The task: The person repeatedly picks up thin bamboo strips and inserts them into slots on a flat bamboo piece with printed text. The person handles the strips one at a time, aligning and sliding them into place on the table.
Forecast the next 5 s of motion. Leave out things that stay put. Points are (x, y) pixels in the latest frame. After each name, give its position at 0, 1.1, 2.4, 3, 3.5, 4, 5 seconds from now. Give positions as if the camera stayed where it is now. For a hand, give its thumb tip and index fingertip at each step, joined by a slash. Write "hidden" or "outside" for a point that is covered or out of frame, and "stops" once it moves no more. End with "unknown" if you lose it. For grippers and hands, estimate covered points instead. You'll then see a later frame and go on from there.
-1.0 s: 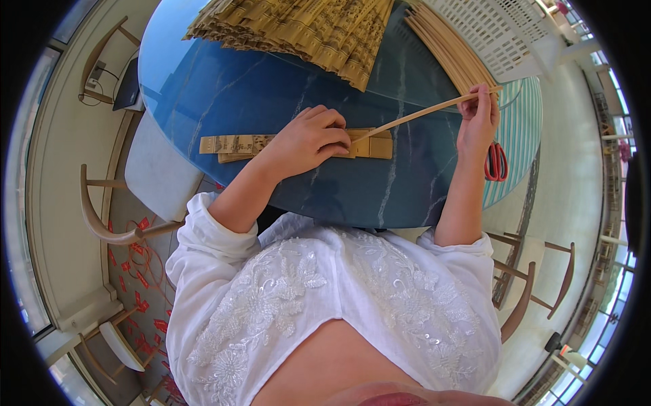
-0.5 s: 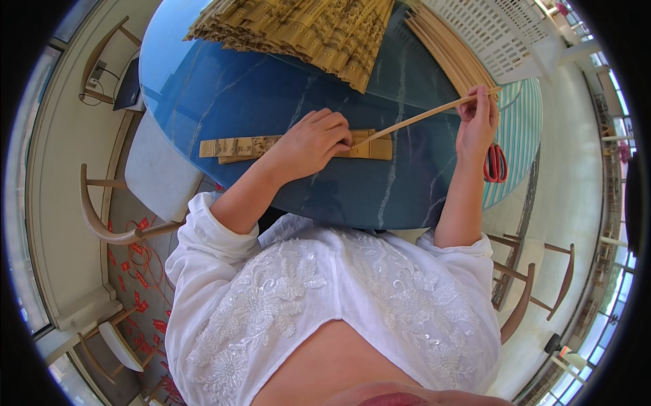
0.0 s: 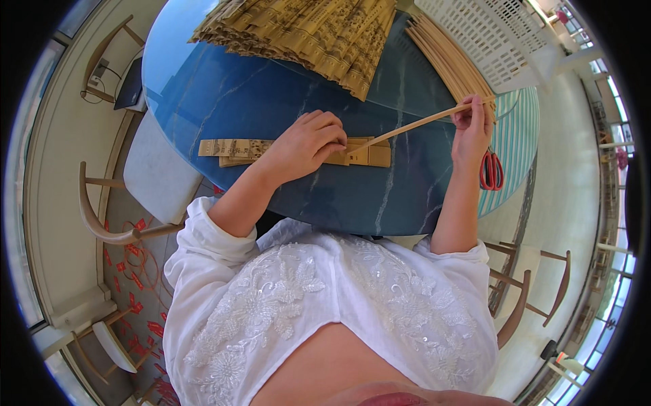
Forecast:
folded printed fan paper: (293, 151) (292, 154) (296, 143) (316, 145) (312, 147) (312, 144) (304, 144)
thin bamboo strip: (420, 122) (415, 116) (378, 106) (367, 130) hidden hidden hidden
left hand: (341, 149)/(340, 143) (335, 140)/(333, 135) (317, 110)/(311, 111) (326, 123)/(320, 124) (333, 132)/(329, 131) (327, 123)/(321, 123) (323, 118)/(317, 118)
right hand: (479, 96)/(464, 102) (479, 98)/(463, 101) (435, 97)/(425, 97) (377, 132)/(369, 119) (366, 146)/(360, 136) (464, 103)/(469, 102) (480, 95)/(477, 88)

